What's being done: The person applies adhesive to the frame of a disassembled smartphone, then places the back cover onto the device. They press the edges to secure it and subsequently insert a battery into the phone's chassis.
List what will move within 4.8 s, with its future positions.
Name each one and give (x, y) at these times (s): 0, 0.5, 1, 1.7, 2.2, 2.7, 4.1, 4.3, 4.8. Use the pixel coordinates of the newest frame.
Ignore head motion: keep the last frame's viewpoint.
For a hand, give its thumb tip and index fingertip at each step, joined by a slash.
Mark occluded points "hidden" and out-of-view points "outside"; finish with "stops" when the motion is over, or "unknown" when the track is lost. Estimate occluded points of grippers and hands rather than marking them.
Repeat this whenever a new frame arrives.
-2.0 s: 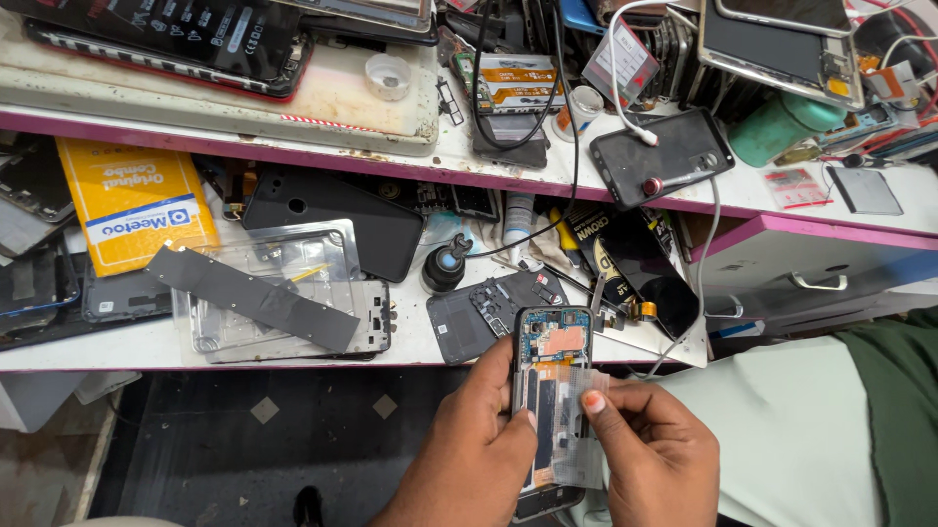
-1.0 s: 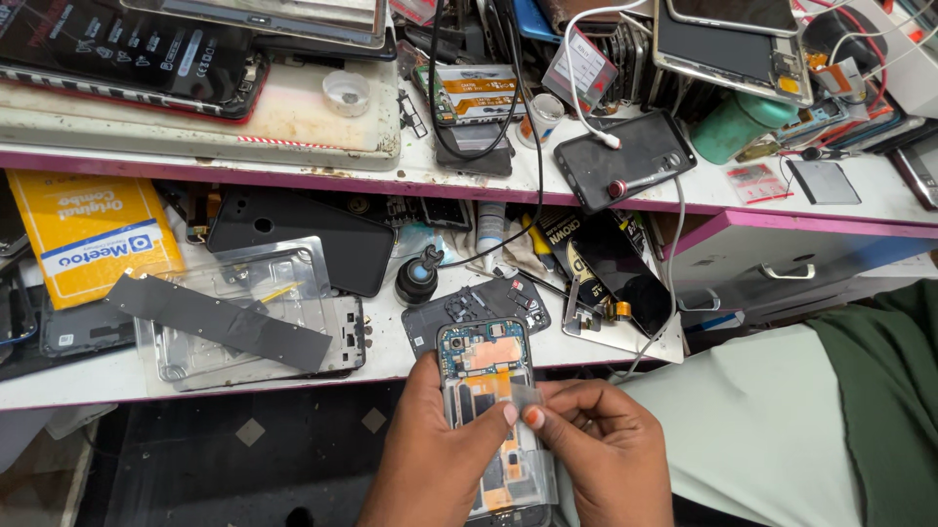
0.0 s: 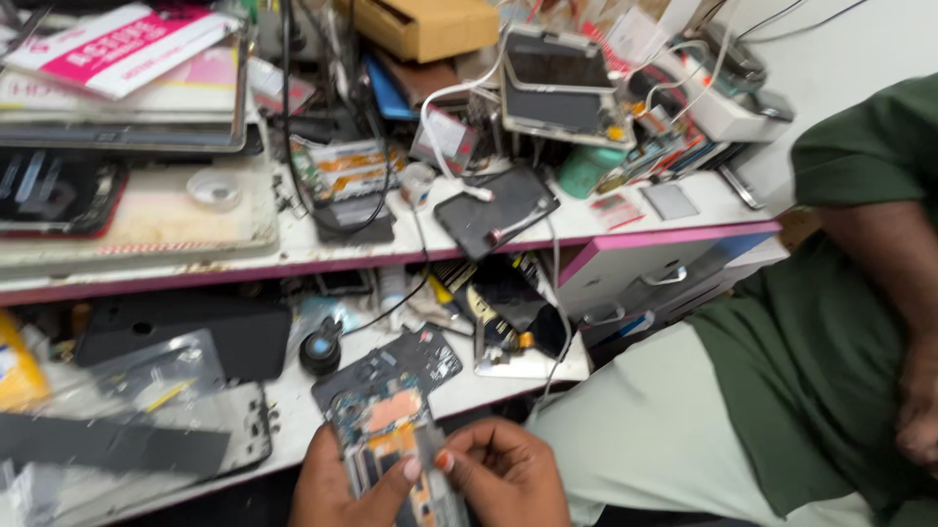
opened smartphone chassis: (399, 468) (381, 463) (379, 465) (374, 459) (480, 516) outside (499, 463) (490, 454) (483, 455)
clear adhesive film: (410, 480) (399, 471) (396, 468) (393, 465) (494, 506) outside (497, 466) (489, 459) (481, 460)
flat phone battery: (670, 201) (670, 201) (670, 201) (670, 201) (670, 201) (670, 201) (692, 213) (694, 232) (674, 232)
left hand: (413, 453)/(389, 402) (396, 450)/(368, 397) (387, 447)/(360, 398) (374, 432)/(355, 391) (373, 425)/(433, 463) (468, 511)/(489, 522) (440, 455)/(456, 443) (434, 450)/(447, 440) (426, 450)/(443, 439)
right hand: (450, 453)/(454, 449) (461, 440)/(459, 424) (456, 446)/(462, 417) (459, 451)/(472, 408) (516, 430)/(528, 376) (496, 477)/(491, 411) (691, 218)/(696, 227) (690, 230)/(686, 236) (684, 233)/(682, 245)

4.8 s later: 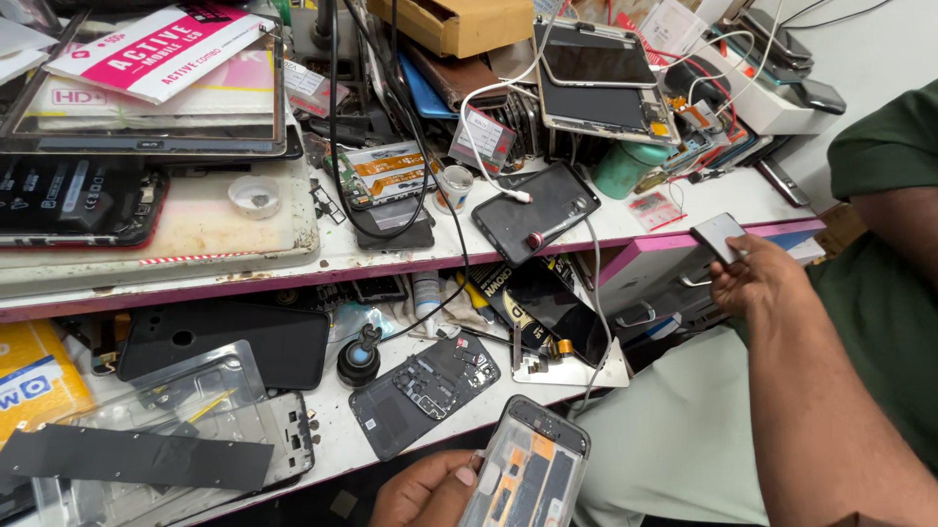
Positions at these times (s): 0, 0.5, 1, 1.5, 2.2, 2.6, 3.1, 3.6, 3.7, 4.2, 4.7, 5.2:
opened smartphone chassis: (525, 474) (502, 478) (492, 500) (492, 486) (479, 483) (452, 487) (457, 472) (501, 470) (502, 470) (496, 480) (485, 494) (483, 491)
clear adhesive film: (523, 480) (501, 475) (491, 478) (490, 466) (479, 459) (452, 463) (450, 455) (483, 456) (483, 457) (479, 467) (467, 477) (459, 464)
flat phone battery: (721, 240) (780, 310) outside (672, 514) (776, 470) (774, 495) (712, 505) (610, 503) (598, 502) (560, 508) (530, 520) (510, 522)
left hand: (467, 468)/(483, 456) (451, 453)/(470, 444) (435, 460)/(452, 461) (436, 455)/(448, 454) (419, 453)/(429, 444) (396, 463)/(401, 453) (406, 471)/(413, 457) (449, 458)/(459, 454) (449, 461)/(461, 456) (449, 463)/(476, 436) (441, 458)/(472, 441) (451, 468)/(474, 441)
right hand: (730, 240)/(728, 252) (784, 316)/(757, 283) (704, 451)/(643, 411) (658, 445)/(678, 466) (689, 454)/(672, 379) (674, 436)/(652, 403) (615, 456)/(600, 438) (577, 456)/(571, 447) (575, 454)/(570, 446) (560, 457)/(559, 449) (554, 458)/(551, 451) (548, 459)/(547, 452)

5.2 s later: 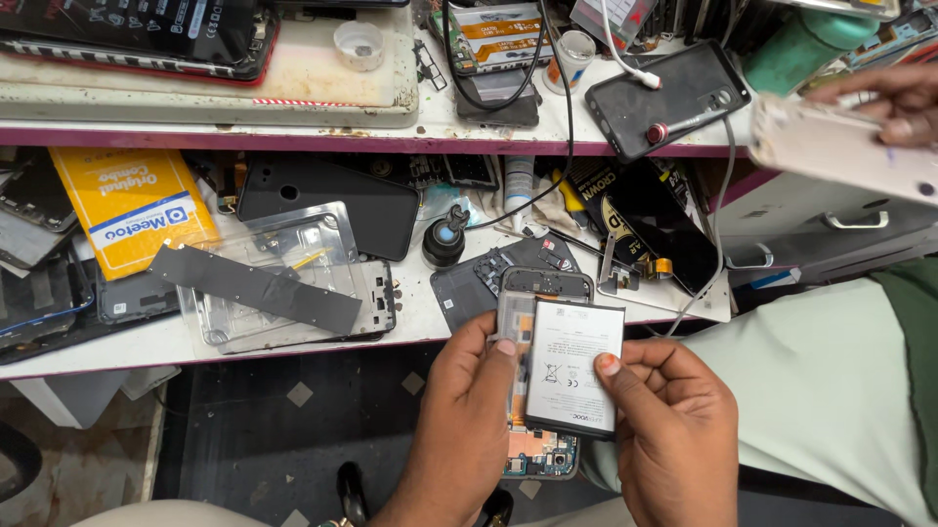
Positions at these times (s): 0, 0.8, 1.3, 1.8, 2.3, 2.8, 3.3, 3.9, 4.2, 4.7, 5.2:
opened smartphone chassis: (536, 373) (539, 375) (528, 374) (533, 378) (512, 368) (554, 456) (569, 350) (561, 378) (570, 375) (584, 372) (594, 379)
flat phone battery: (575, 367) (540, 359) (530, 359) (533, 364) (511, 352) (564, 457) (565, 366) (559, 403) (566, 401) (571, 398) (582, 406)
left hand: (508, 344)/(534, 327) (504, 338)/(536, 326) (534, 352)/(525, 323) (531, 355)/(529, 323) (516, 347)/(501, 326) (541, 455)/(548, 415) (549, 394)/(544, 352) (565, 369)/(577, 338) (566, 377)/(573, 352) (574, 389)/(569, 368) (583, 395)/(581, 374)
right hand: (610, 360)/(610, 354) (578, 363)/(575, 347) (575, 372)/(585, 331) (590, 373)/(581, 346) (542, 390)/(541, 366) (594, 472)/(578, 454) (641, 357)/(620, 329) (602, 369)/(581, 361) (617, 371)/(603, 332) (624, 364)/(606, 343) (638, 366)/(619, 349)

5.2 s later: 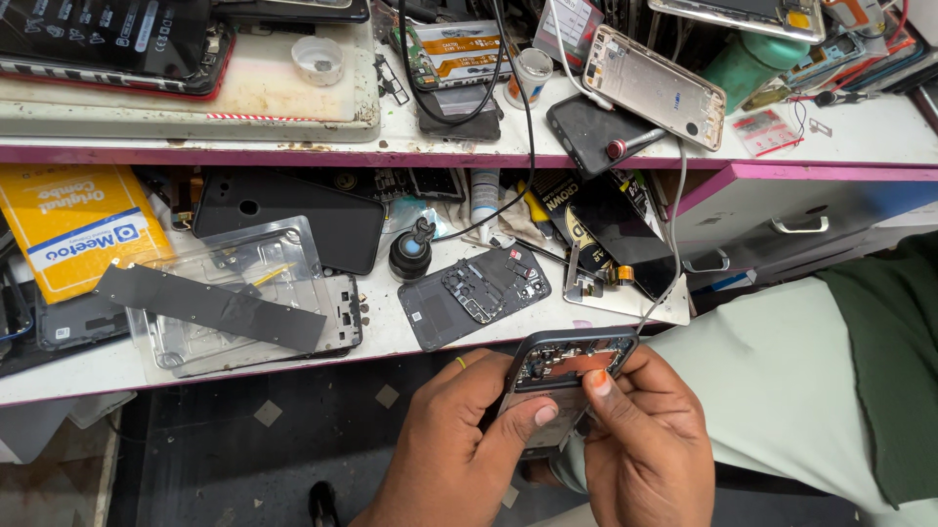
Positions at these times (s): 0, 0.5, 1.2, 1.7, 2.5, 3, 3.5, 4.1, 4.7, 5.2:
opened smartphone chassis: (560, 386) (561, 381) (562, 389) (554, 383) (559, 386) (564, 386) (557, 386) (559, 392) (544, 392) (534, 396)
flat phone battery: (548, 414) (547, 404) (548, 414) (542, 414) (549, 417) (551, 414) (547, 416) (549, 419) (536, 420) (526, 428)
left hand: (548, 404)/(546, 382) (540, 399)/(531, 382) (544, 406)/(540, 384) (540, 397)/(537, 374) (541, 398)/(543, 374) (544, 402)/(539, 382) (540, 394)/(540, 367) (542, 403)/(546, 374) (526, 386)/(544, 366) (520, 387)/(542, 377)
right hand: (602, 371)/(584, 355) (596, 382)/(586, 351) (603, 391)/(593, 367) (590, 383)/(582, 357) (589, 382)/(586, 361) (585, 386)/(587, 363) (581, 379)/(579, 356) (594, 388)/(589, 367) (575, 388)/(574, 368) (568, 400)/(567, 376)

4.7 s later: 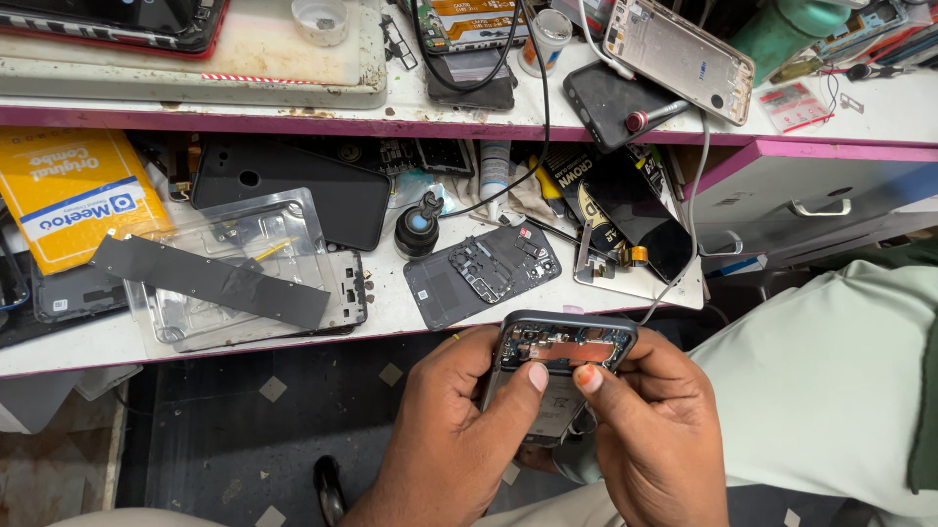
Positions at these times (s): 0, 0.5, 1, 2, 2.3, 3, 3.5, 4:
opened smartphone chassis: (554, 375) (543, 379) (476, 355) (414, 329) (425, 332) (433, 338) stops
flat phone battery: (545, 403) (535, 411) (479, 366) (421, 340) (433, 343) (440, 348) stops
black motherboard cover plate: (482, 269) (482, 269) (485, 264) (492, 252) (496, 249) (539, 227) (558, 224) (559, 257)
left hand: (536, 368)/(554, 348) (530, 369)/(552, 359) (471, 332)/(473, 304) (398, 301)/(407, 280) (410, 303)/(417, 287) (423, 308)/(429, 287) stops
right hand: (586, 371)/(584, 350) (578, 383)/(577, 359) (613, 332)/(603, 318) (508, 279)/(511, 268) (526, 265)/(529, 259) (566, 251)/(564, 248) (601, 254)/(597, 244) (586, 253)/(594, 242)

